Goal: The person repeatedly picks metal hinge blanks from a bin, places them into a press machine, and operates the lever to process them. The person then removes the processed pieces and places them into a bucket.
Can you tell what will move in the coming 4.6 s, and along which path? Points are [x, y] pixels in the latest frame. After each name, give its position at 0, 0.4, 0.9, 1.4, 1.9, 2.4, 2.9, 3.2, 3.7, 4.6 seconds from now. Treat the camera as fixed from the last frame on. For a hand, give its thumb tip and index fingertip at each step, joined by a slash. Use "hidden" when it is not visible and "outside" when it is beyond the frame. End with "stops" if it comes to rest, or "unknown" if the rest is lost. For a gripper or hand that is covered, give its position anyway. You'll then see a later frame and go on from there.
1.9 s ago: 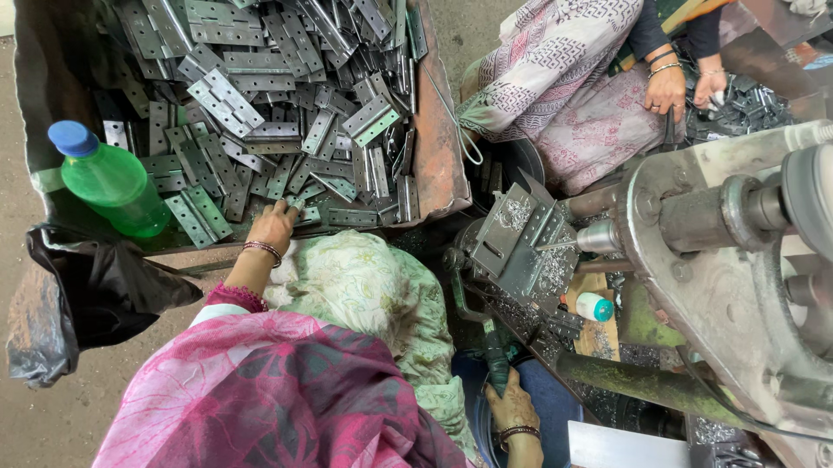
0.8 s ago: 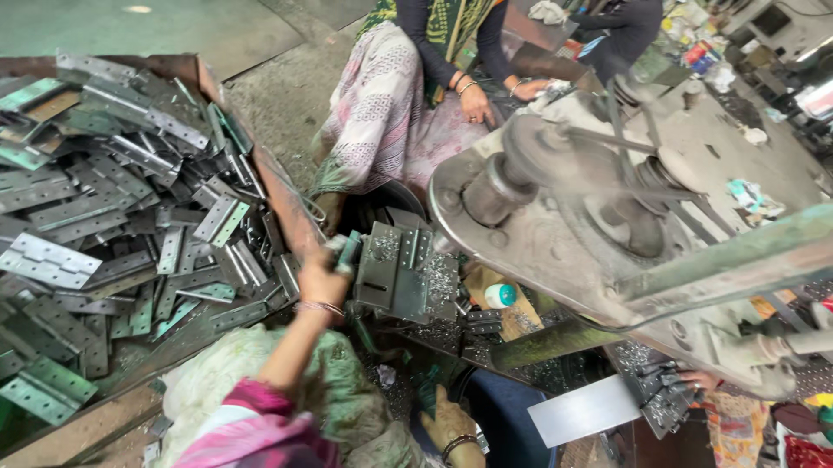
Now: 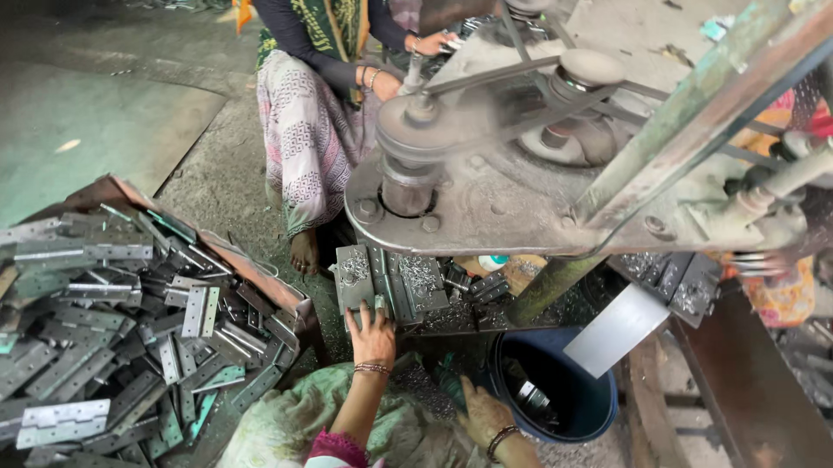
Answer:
steel butt hinge: [388, 283] [385, 284] [385, 284] [383, 275] [382, 275] [383, 271] [379, 270] [382, 285] [384, 292] [394, 306]
left hand: [386, 334]/[388, 318] [386, 323]/[384, 312] [381, 303]/[379, 293] [380, 290]/[375, 283] [380, 293]/[376, 286] [376, 290]/[373, 281] [375, 290]/[373, 279] [386, 317]/[378, 306] [381, 334]/[381, 315] [371, 312]/[366, 281]
right hand: [462, 419]/[468, 379] [455, 418]/[459, 381] [461, 414]/[454, 373] [462, 420]/[457, 387] [462, 420]/[459, 383] [460, 413]/[453, 371] [451, 420]/[448, 379] [455, 411]/[455, 373] [443, 410]/[450, 370] [412, 323]/[403, 293]

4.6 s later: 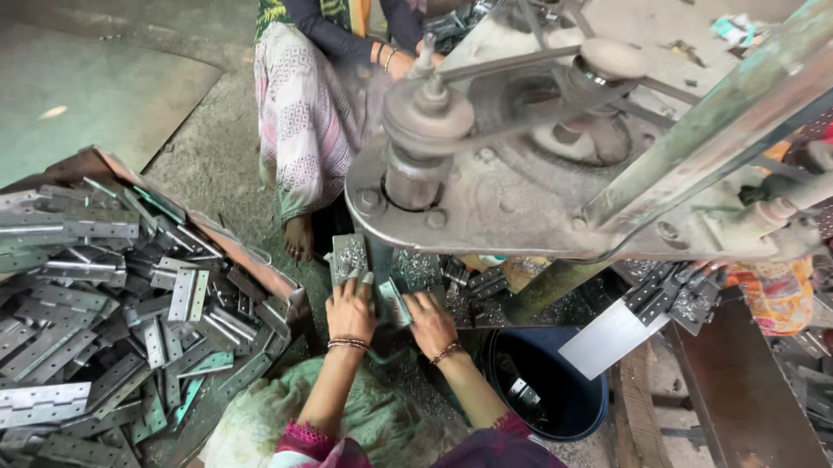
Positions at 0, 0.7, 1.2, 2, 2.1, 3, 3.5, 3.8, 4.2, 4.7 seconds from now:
steel butt hinge: [394, 303] [385, 277] [385, 265] [383, 258] [383, 259] [382, 246] hidden hidden hidden hidden
steel butt hinge: hidden hidden hidden hidden hidden hidden hidden hidden [192, 340] [168, 379]
press lever with green handle: hidden [433, 384] [436, 384] [447, 373] [447, 366] [436, 382] [447, 354] [453, 353] [455, 350] [444, 355]
left hand: [369, 307]/[366, 275] [395, 306]/[383, 295] [389, 296]/[386, 286] [386, 294]/[383, 280] [385, 298]/[384, 285] [388, 281]/[386, 261] [313, 286]/[307, 273] [229, 328]/[212, 314] [210, 328]/[179, 331] [185, 365]/[149, 368]
right hand: [412, 321]/[405, 290] [433, 406]/[447, 356] [439, 401]/[453, 355] [443, 403]/[454, 370] [444, 402]/[454, 375] [443, 399]/[450, 368] [451, 379]/[463, 351] [453, 373]/[464, 339] [448, 369]/[460, 338] [444, 379]/[455, 348]

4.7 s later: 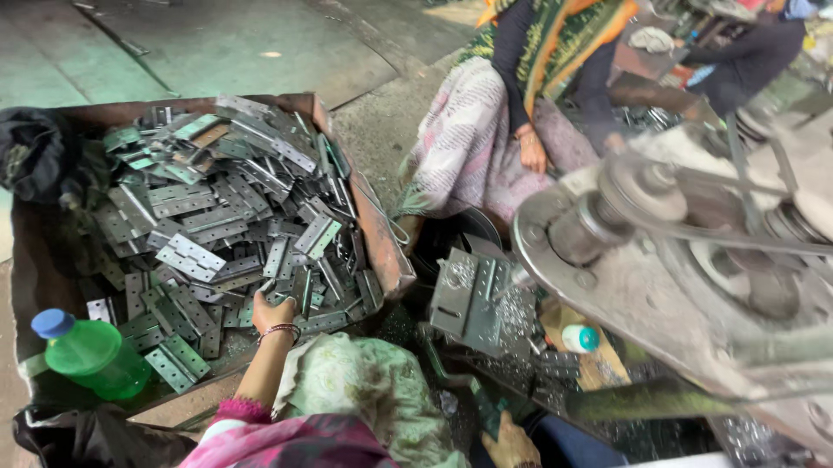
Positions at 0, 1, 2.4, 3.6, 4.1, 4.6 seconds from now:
steel butt hinge: [276, 294] [487, 297] [488, 282] [486, 287] [491, 282] [477, 327]
press lever with green handle: [489, 409] [506, 426] [496, 433] [486, 438] [479, 440] [501, 435]
left hand: [293, 291]/[268, 278] [475, 357]/[476, 341] [480, 328]/[476, 316] [477, 325]/[475, 313] [482, 313]/[481, 300] [458, 373]/[458, 361]
right hand: [480, 432]/[502, 410] [482, 449]/[501, 426] [474, 452]/[494, 433] [473, 455]/[498, 428] [458, 454]/[487, 431] [481, 452]/[501, 431]

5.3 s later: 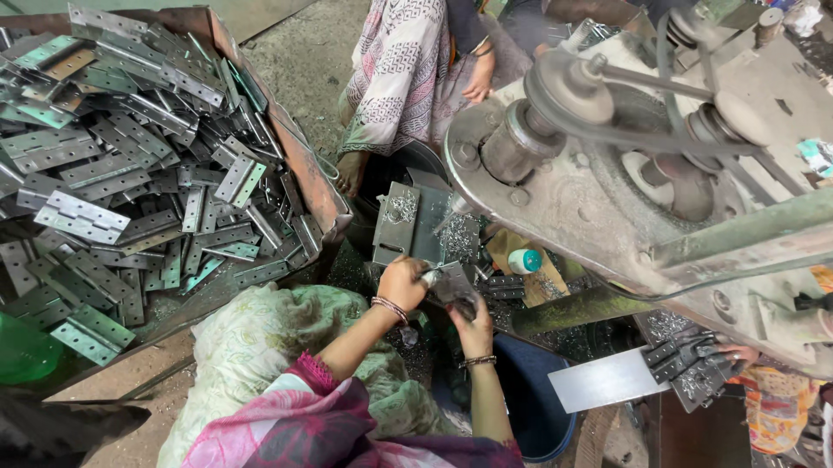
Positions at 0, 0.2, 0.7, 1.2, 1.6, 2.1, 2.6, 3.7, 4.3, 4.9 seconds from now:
steel butt hinge: [446, 282] [453, 266] [422, 254] [425, 240] [429, 228] [430, 218] [432, 209] hidden hidden hidden
steel butt hinge: [262, 274] [262, 274] [262, 274] [262, 274] [262, 274] [262, 274] [262, 274] [262, 274] [242, 269] [243, 267]
press lever with green handle: [442, 354] [442, 354] [442, 354] [438, 356] [426, 361] [429, 359] [428, 360] [432, 336] stops
left hand: [436, 276]/[433, 267] [419, 265]/[415, 246] [426, 274]/[417, 261] [422, 268]/[420, 257] [421, 256]/[418, 245] [422, 240]/[421, 230] [425, 239]/[422, 227] [244, 276]/[253, 246] [239, 286]/[235, 262] [231, 283]/[238, 256]
right hand: [450, 303]/[464, 284] [457, 277]/[468, 268] [432, 338]/[444, 311] [421, 379]/[443, 350] [424, 382]/[448, 352] [425, 383]/[449, 355] [419, 382]/[445, 354] [448, 360]/[470, 338] stops

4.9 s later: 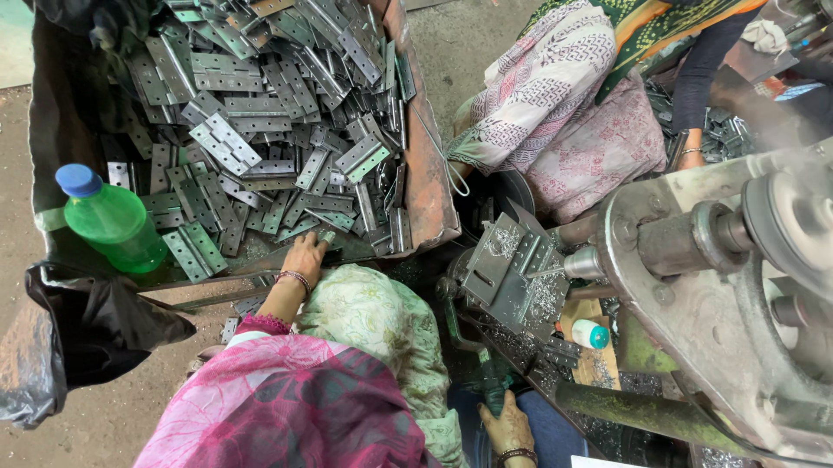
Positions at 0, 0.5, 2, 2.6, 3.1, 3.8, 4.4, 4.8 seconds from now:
steel butt hinge: [333, 243] [407, 220] [524, 268] [527, 261] [530, 254] [526, 262] [523, 265] [498, 312]
press lever with green handle: [493, 391] [487, 392] [478, 398] stops
left hand: [318, 255]/[333, 231] [410, 228]/[405, 201] [507, 324]/[505, 310] [501, 307]/[500, 294] [503, 298]/[506, 285] [507, 291]/[509, 277] [502, 296]/[504, 280] [468, 336]/[476, 318]
right hand: [480, 406]/[508, 391] [474, 409]/[501, 394] [452, 415]/[477, 400] [453, 417]/[477, 402] [452, 418]/[479, 399] [448, 414]/[473, 401] [456, 417]/[486, 397] [462, 416]/[486, 403]

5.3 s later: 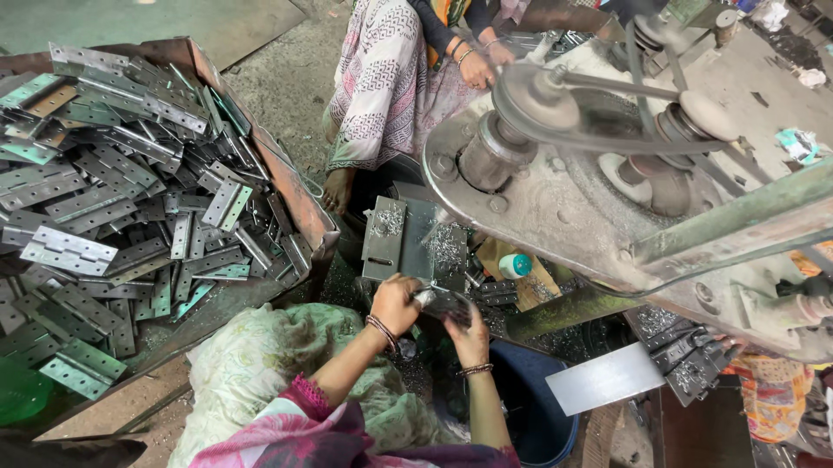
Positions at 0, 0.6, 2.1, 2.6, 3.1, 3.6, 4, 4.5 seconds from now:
steel butt hinge: [442, 303] [413, 267] [418, 239] [419, 230] [419, 231] [419, 225] [418, 233] [421, 226]
press lever with green handle: [436, 348] [426, 331] [437, 372] [441, 368] [442, 366] [431, 376] [441, 363] [427, 377]
left hand: [424, 297]/[423, 288] [413, 296]/[409, 274] [414, 270]/[410, 262] [416, 257]/[412, 248] [420, 276]/[414, 262] [423, 263]/[415, 256] [429, 274]/[423, 270] [427, 259]/[422, 253]
right hand: [446, 315]/[461, 294] [423, 336]/[430, 311] [422, 387]/[442, 363] [425, 390]/[443, 365] [434, 383]/[452, 356] [420, 390]/[444, 365] [436, 381]/[455, 353] [414, 389]/[437, 364]

